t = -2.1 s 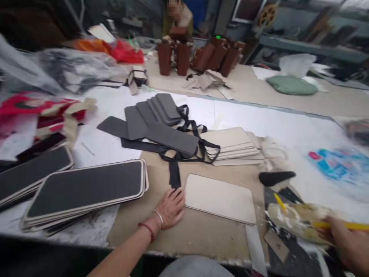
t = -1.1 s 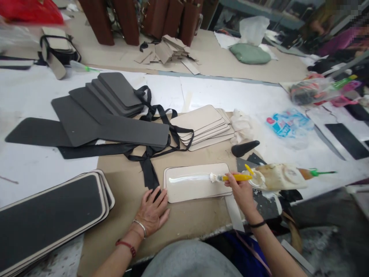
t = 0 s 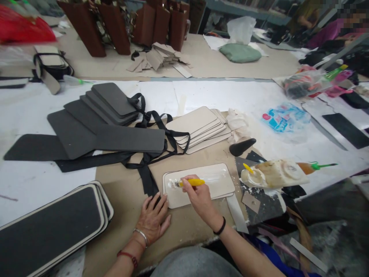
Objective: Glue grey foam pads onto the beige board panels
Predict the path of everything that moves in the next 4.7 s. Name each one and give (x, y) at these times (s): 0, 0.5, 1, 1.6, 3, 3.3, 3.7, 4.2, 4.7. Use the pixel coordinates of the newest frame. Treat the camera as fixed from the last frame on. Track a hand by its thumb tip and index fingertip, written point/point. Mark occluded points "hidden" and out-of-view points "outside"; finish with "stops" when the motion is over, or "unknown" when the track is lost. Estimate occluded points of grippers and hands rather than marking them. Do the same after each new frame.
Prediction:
yellow-handled glue brush: (188, 183) (232, 172) (234, 191) (203, 196) (246, 197) (192, 201) (190, 196) (247, 182) (238, 177)
right hand: (184, 181)/(180, 182) (228, 168)/(227, 170) (230, 190)/(227, 188) (199, 195)/(198, 194) (242, 195)/(240, 192) (193, 198)/(190, 198) (191, 191)/(188, 194) (243, 180)/(241, 179) (231, 174)/(230, 174)

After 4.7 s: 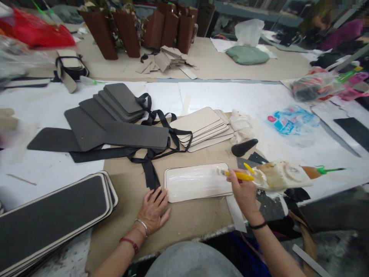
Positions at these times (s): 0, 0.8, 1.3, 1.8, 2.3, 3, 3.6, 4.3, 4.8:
yellow-handled glue brush: (236, 175) (240, 174) (178, 133) (163, 131) (162, 141) (229, 191) (232, 176) stops
grey foam pad: (137, 135) (137, 135) (137, 135) (134, 137) (126, 132) (188, 186) (198, 184) (198, 182) (201, 181)
left hand: (167, 208)/(170, 198) (167, 209)/(169, 197) (161, 200)/(164, 189) (159, 169)/(156, 156) (144, 156)/(151, 155) (159, 183)/(156, 180) (169, 189)/(166, 198) stops
right hand: (229, 171)/(228, 172) (237, 172)/(236, 173) (173, 133)/(174, 137) (160, 137)/(166, 136) (159, 140)/(156, 141) (221, 191)/(220, 195) (227, 179)/(231, 180) stops

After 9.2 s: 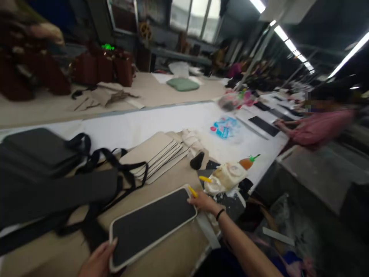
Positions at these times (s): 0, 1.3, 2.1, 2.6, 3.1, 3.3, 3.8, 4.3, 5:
yellow-handled glue brush: (194, 193) (191, 194) (188, 197) outside outside (142, 242) (169, 215) (198, 193) (193, 209)
beige board panel: (156, 224) (158, 224) (153, 222) outside outside stops
grey foam pad: (156, 224) (158, 223) (153, 222) outside outside stops
left hand: (115, 235)/(115, 233) (115, 249)/(114, 252) outside unknown
right hand: (188, 205)/(193, 207) (185, 203)/(193, 206) (177, 209)/(188, 211) outside (79, 263)/(96, 266) (138, 226)/(144, 231) (164, 211)/(166, 212) (194, 191)/(195, 193) (191, 209)/(192, 204)

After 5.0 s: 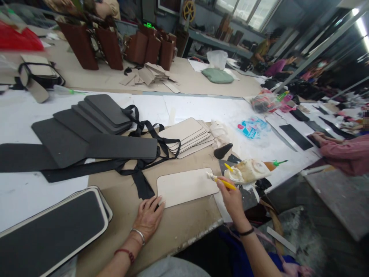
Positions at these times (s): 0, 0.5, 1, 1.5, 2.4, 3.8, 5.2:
yellow-handled glue brush: (221, 181) (167, 198) (243, 180) (243, 174) (246, 187) (225, 185) (181, 177)
right hand: (221, 180)/(220, 178) (166, 200)/(159, 196) (241, 179)/(239, 177) (242, 173)/(240, 174) (241, 185)/(241, 185) (221, 185)/(221, 185) (181, 172)/(180, 175)

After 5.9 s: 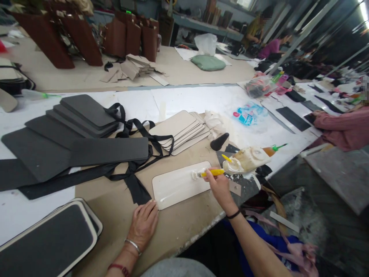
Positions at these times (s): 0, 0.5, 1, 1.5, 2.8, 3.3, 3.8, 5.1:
yellow-handled glue brush: (208, 174) (188, 191) (182, 190) (216, 189) (159, 142) (148, 143) (138, 144) (139, 137)
right hand: (209, 170)/(208, 171) (186, 189)/(184, 191) (185, 186)/(184, 189) (214, 191)/(212, 188) (157, 143)/(155, 147) unknown

